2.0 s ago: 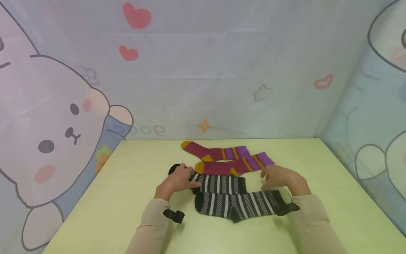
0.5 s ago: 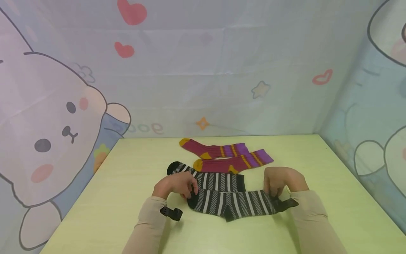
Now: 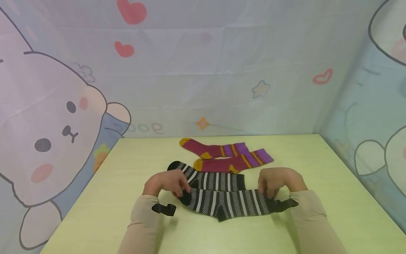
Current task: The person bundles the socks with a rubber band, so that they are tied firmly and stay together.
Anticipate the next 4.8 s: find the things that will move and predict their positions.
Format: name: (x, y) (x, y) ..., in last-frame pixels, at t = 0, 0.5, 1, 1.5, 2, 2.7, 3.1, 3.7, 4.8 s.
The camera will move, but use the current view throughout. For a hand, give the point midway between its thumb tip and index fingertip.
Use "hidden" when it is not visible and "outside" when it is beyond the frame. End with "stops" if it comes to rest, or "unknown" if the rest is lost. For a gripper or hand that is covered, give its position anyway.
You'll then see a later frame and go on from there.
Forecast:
black and white striped sock: (225, 204) (217, 205) stops
left hand: (185, 190) (177, 191) (176, 188) (177, 187) (178, 188) (174, 161) (174, 161) (175, 165) (177, 166)
right hand: (261, 191) (253, 193) (251, 191) (248, 191) (247, 191) (239, 170) (237, 174) (237, 170) (240, 165)

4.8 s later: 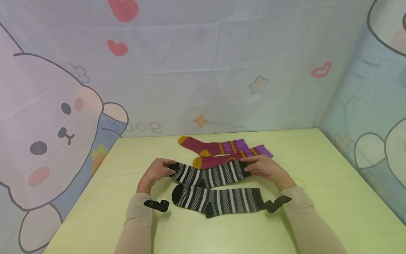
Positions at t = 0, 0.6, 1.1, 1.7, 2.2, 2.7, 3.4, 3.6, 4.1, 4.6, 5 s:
black and white striped sock: (208, 177) (214, 178) (222, 187) (217, 208) (216, 207) (215, 206) (219, 194) (220, 187) stops
left hand: (176, 165) (180, 163) (182, 171) (179, 195) (176, 196) (177, 196) (183, 184) (185, 177) (186, 174) (188, 161) (193, 157)
right hand: (239, 162) (247, 162) (259, 170) (256, 190) (253, 190) (252, 190) (252, 178) (252, 173) (254, 169) (254, 155) (256, 149)

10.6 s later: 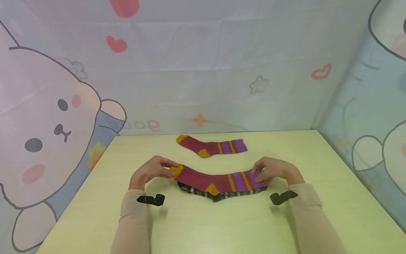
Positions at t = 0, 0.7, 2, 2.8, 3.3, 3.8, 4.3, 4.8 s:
left hand: (177, 167) (177, 170) (177, 177) (176, 179) (177, 166) (187, 145) (183, 138) (180, 137)
right hand: (250, 175) (252, 178) (253, 177) (255, 176) (249, 158) (243, 137) (238, 133) (238, 133)

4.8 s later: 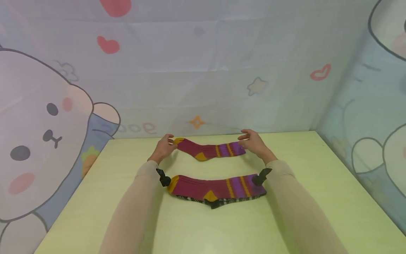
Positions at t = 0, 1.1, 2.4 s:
right hand: (237, 136) (237, 141) (243, 140)

